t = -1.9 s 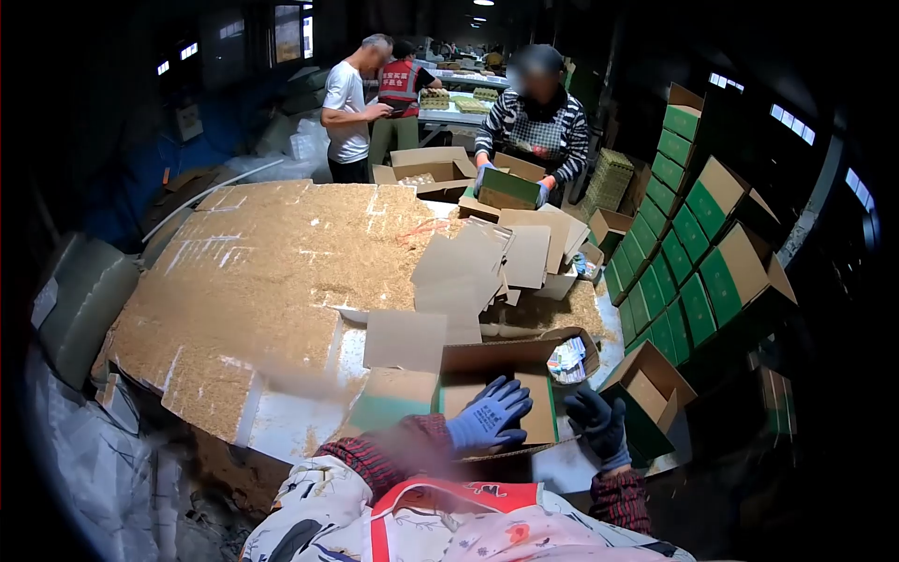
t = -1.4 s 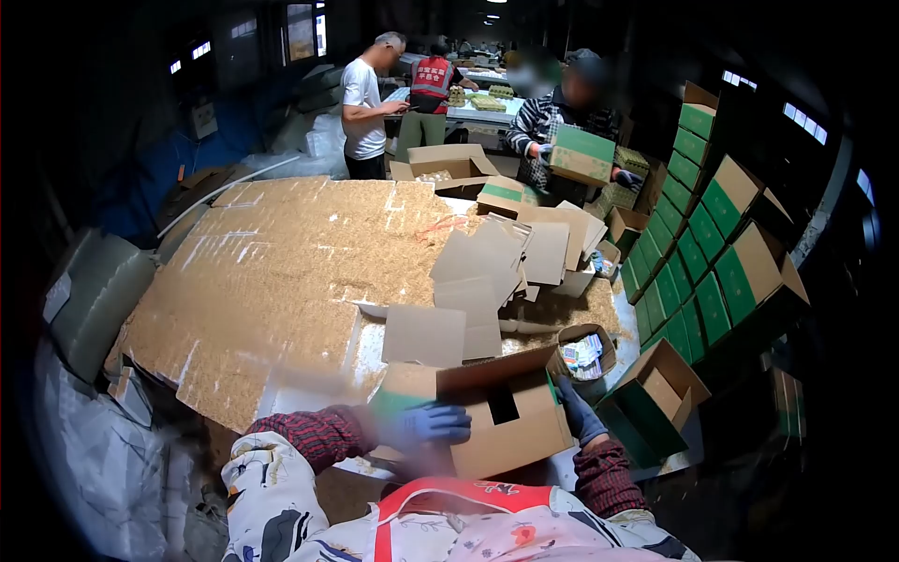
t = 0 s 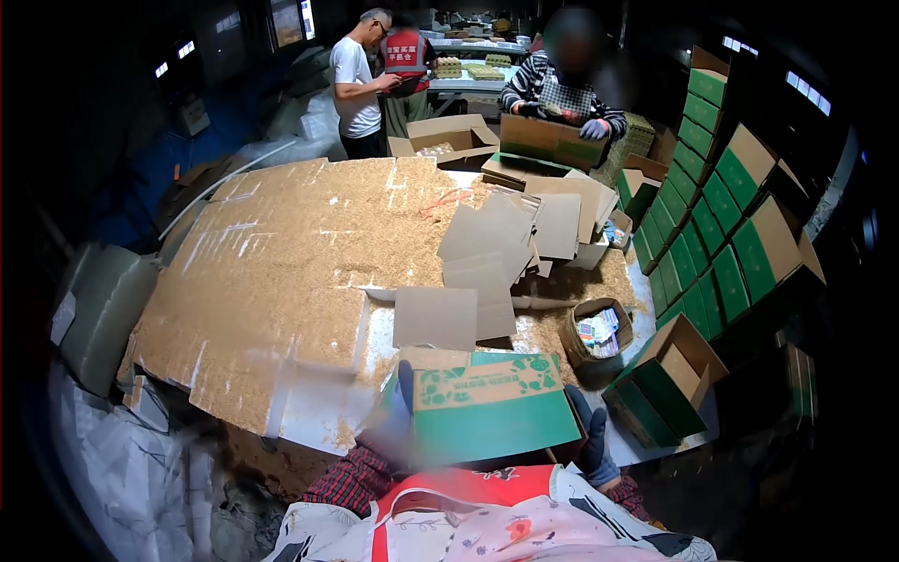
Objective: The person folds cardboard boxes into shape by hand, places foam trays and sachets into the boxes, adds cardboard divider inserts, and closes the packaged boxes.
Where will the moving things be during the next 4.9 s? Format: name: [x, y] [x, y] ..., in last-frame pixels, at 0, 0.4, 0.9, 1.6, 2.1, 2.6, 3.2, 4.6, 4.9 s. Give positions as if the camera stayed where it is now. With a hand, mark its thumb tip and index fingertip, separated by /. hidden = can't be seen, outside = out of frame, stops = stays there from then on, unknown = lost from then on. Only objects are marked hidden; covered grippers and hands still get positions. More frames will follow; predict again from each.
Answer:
green and brown cardboard box: [492, 414] [493, 417] [486, 415] [483, 414] [525, 416] [488, 408] [488, 408] [492, 404] [677, 389]
white foam tray of husks: [323, 332] [323, 332] [322, 325] [381, 337] [502, 379] [499, 410] [493, 415] hidden hidden
grey cardboard divider sheet: [435, 319] [435, 319] [435, 319] [435, 319] [435, 319] [435, 319] [429, 316] [469, 406] [670, 375]
left hand: [412, 360]/[445, 367] [425, 370]/[439, 376] [328, 358]/[324, 362] [338, 399]/[336, 374] [406, 413]/[415, 383] [454, 429]/[425, 418] [400, 311]/[377, 294] [456, 394]/[434, 381] [606, 351]/[614, 330]
right hand: [598, 402]/[569, 387] [550, 381]/[557, 377] [542, 380]/[553, 390] [540, 376]/[543, 376] [535, 385]/[532, 365] [585, 325]/[599, 325] [605, 338]/[606, 327] [529, 403]/[548, 386] [716, 411]/[726, 393]

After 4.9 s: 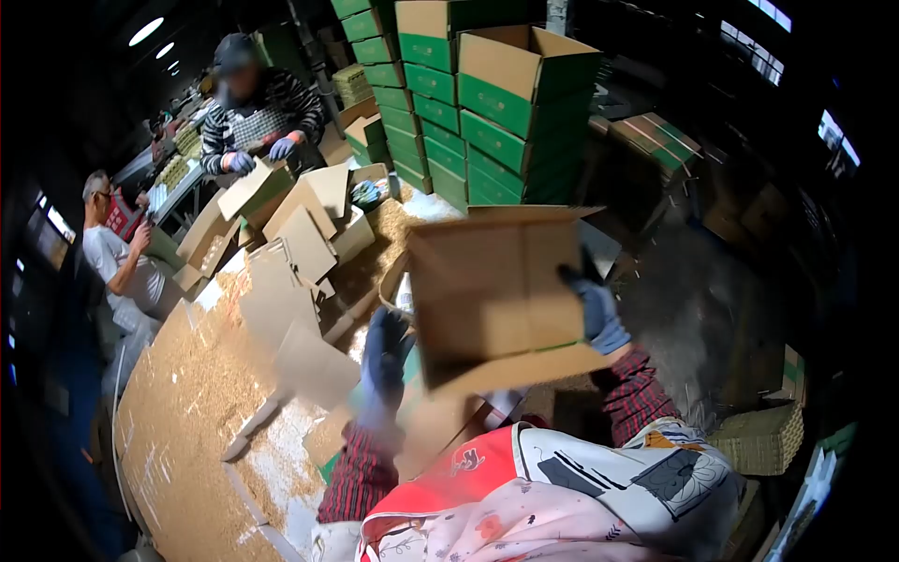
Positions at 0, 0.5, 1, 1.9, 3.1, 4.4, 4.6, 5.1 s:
green and brown cardboard box: [499, 298] [523, 236] [522, 228] stops
green and brown cardboard box: [421, 419] [421, 419] [391, 420] [367, 422] [354, 442] [387, 450] [388, 448] [424, 426]
white foam tray of husks: hidden hidden hidden outside outside [267, 557] [280, 522] [343, 461]
grey cardboard divider sheet: [478, 295] [520, 230] [529, 225] stops
left hand: [385, 345]/[387, 311] [476, 309]/[473, 290] [400, 474]/[370, 455] [374, 500]/[352, 463] [361, 515]/[342, 484] outside outside/[281, 549] [327, 504]/[317, 491]
right hand: [565, 275]/[564, 245] [587, 227]/[580, 220] [536, 353]/[537, 346] [330, 383]/[342, 352] [404, 395]/[389, 386] [367, 404]/[375, 394] [363, 402]/[372, 392] [359, 394]/[357, 392]

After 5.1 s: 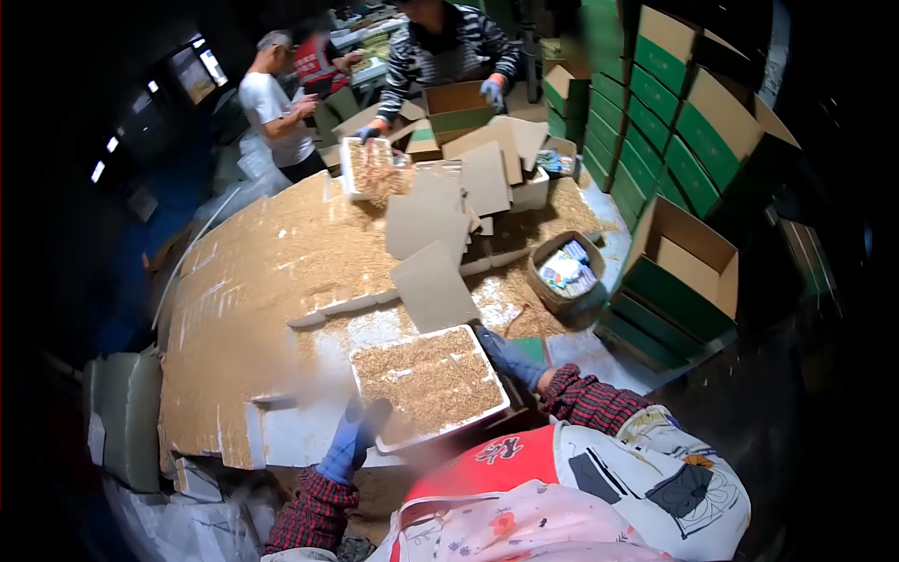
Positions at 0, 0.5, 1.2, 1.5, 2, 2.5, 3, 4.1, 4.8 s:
green and brown cardboard box: [508, 393] [449, 388] [449, 388] [449, 388] [449, 388] [447, 392] [605, 330] [687, 250] [687, 250]
green and brown cardboard box: [527, 351] [527, 351] [527, 351] [527, 351] [527, 351] [527, 351] [527, 351] [462, 387] [477, 385]
white foam tray of husks: [427, 385] [457, 392] [449, 395] [449, 395] hidden hidden hidden hidden hidden
grey cardboard divider sheet: [434, 288] [434, 288] [434, 288] [417, 274] [441, 393] [453, 400] [603, 323] hidden hidden
small printed sachet: hidden [562, 256] [505, 305] [432, 388] hidden hidden hidden hidden hidden
left hand: [382, 414]/[378, 397] [434, 418]/[396, 407] [417, 308]/[407, 313] [398, 284]/[399, 279] [470, 431]/[473, 422] [417, 400]/[387, 393] [488, 314]/[498, 289] [433, 422]/[392, 406] [437, 450]/[434, 409]
right hand: [477, 334]/[469, 331] [551, 257]/[568, 243] [506, 321]/[503, 297] [484, 376]/[486, 341] [468, 401]/[473, 389] [479, 371]/[501, 351] [681, 320]/[697, 286] [592, 395]/[601, 387] [519, 300]/[525, 276]

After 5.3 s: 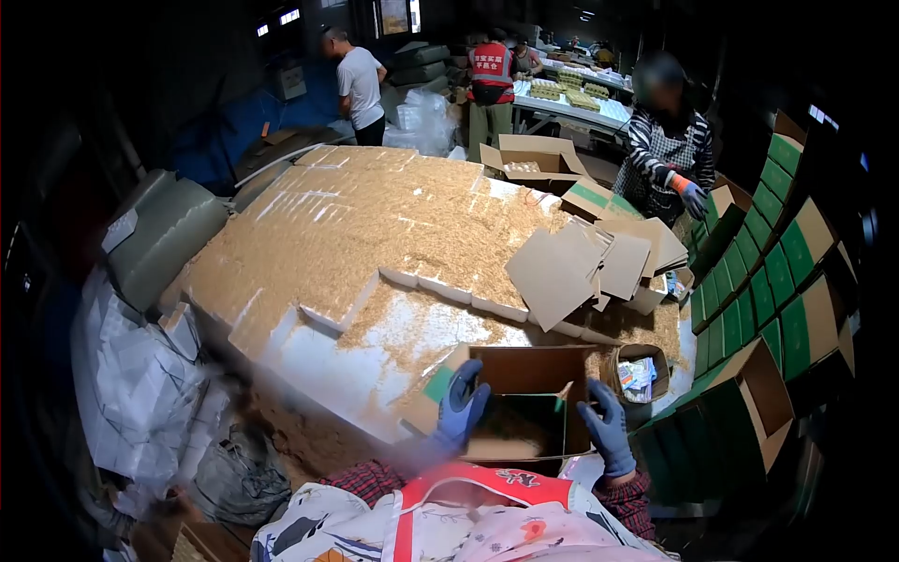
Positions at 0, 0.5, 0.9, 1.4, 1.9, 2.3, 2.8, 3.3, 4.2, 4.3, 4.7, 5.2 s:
green and brown cardboard box: [523, 405] [495, 395] [452, 384] [474, 407] [471, 404] [476, 399] [562, 415] [606, 395] stops
white foam tray of husks: [337, 295] [337, 295] [337, 295] [334, 294] [333, 281] [379, 323] [487, 390] [509, 418] [545, 429] [545, 429] [545, 429] hidden
grey cardboard divider sheet: [551, 278] [551, 278] [551, 278] [551, 278] [551, 278] [551, 278] [551, 278] [551, 278] [551, 278] [551, 278] [572, 290] [533, 423]
small printed sachet: hidden hidden hidden hidden hidden hidden hidden hidden [657, 361] [654, 369] [545, 441] hidden
left hand: [490, 396]/[485, 369] [535, 405]/[545, 403] [449, 364]/[468, 353] [321, 317]/[333, 322] [316, 292]/[327, 304] [344, 331]/[362, 333] [434, 392]/[441, 379] [462, 412]/[447, 389] [526, 342]/[511, 318] [562, 329]/[548, 292] [566, 304]/[570, 289] [489, 427]/[497, 429]
right hand: [580, 408]/[588, 386] [574, 441]/[586, 408] [607, 397]/[581, 379] [549, 399]/[552, 391] [545, 404]/[554, 398] [539, 395]/[558, 393] [558, 385]/[551, 383] [591, 377]/[598, 368] [645, 364]/[648, 358] [644, 367]/[646, 360] [620, 420]/[631, 403] [544, 438]/[553, 426]

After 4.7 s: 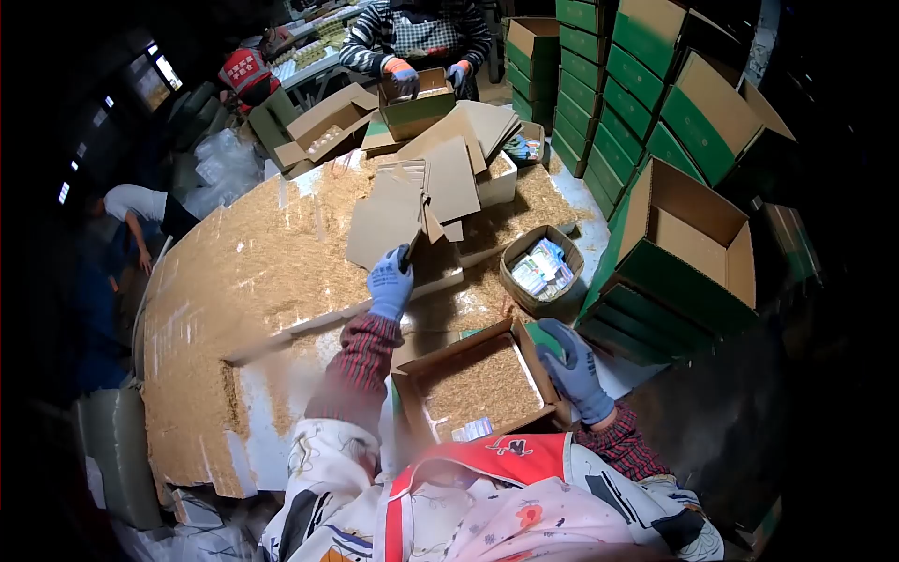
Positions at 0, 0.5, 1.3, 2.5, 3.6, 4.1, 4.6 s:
green and brown cardboard box: [475, 391] [475, 391] [452, 408] [703, 227] stops
green and brown cardboard box: [541, 337] [541, 337] [541, 337] [478, 387] [416, 400] [392, 410] [412, 409]
grey cardboard divider sheet: [412, 242] [463, 400] [718, 222] stops
left hand: [410, 265]/[404, 247] [425, 433]/[435, 426] [428, 397]/[419, 393] [465, 379]/[421, 356] [387, 472]/[386, 423] [352, 407]/[330, 386] [421, 383]/[433, 373]
right hand: [537, 356]/[538, 330] [482, 407]/[483, 388] [495, 374]/[509, 340] [697, 365]/[689, 353] [419, 335]/[442, 296] [447, 382]/[440, 351] [473, 401]/[475, 355]

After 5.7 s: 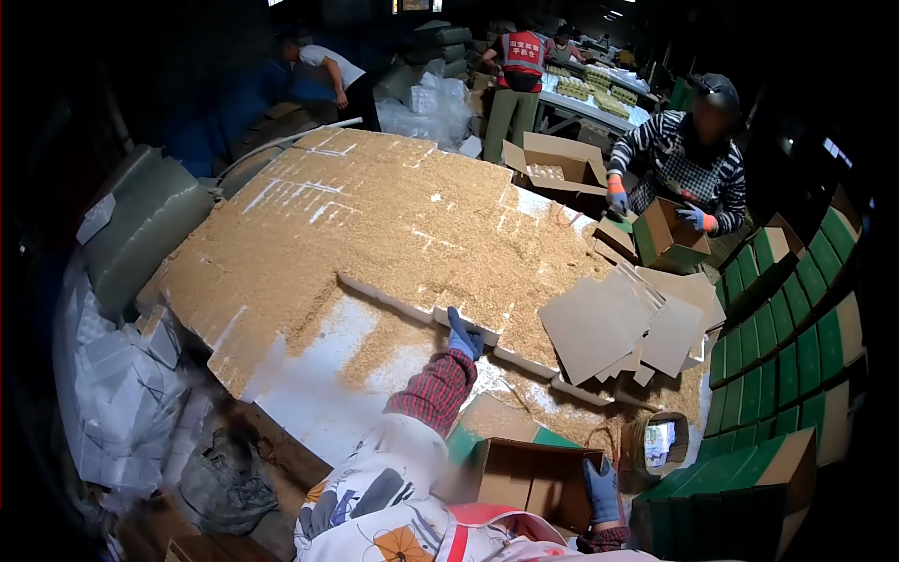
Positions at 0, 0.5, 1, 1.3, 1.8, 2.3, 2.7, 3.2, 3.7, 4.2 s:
green and brown cardboard box: [537, 485] [532, 488] [584, 494] [575, 490] [534, 484] [534, 484] [534, 484] [534, 484] [542, 494] [521, 473]
white foam tray of husks: [473, 302] [464, 306] [516, 474] [534, 475] [544, 491] [614, 511] [614, 511] hidden hidden hidden
grey cardboard divider sheet: [587, 330] [587, 330] [587, 330] [587, 330] [587, 330] [587, 330] [593, 326] [552, 489] [535, 482] [515, 482]
small printed sachet: hidden hidden hidden hidden hidden [668, 438] [629, 470] hidden hidden hidden
left hand: [448, 308]/[468, 324] [457, 319]/[468, 325] [453, 491]/[467, 474] [498, 476]/[500, 462] [490, 480]/[478, 460] [562, 485]/[550, 468] [611, 364]/[606, 331] [497, 499]/[504, 498] [512, 507]/[522, 482] [497, 470]/[468, 443]
right hand: [585, 463]/[594, 458] [584, 463]/[591, 458] [598, 446]/[583, 443] [598, 445]/[582, 439] [617, 447]/[613, 435] [656, 440]/[660, 437] [617, 487]/[634, 465] [582, 512]/[599, 486] [600, 487]/[616, 468] [557, 478]/[584, 460]

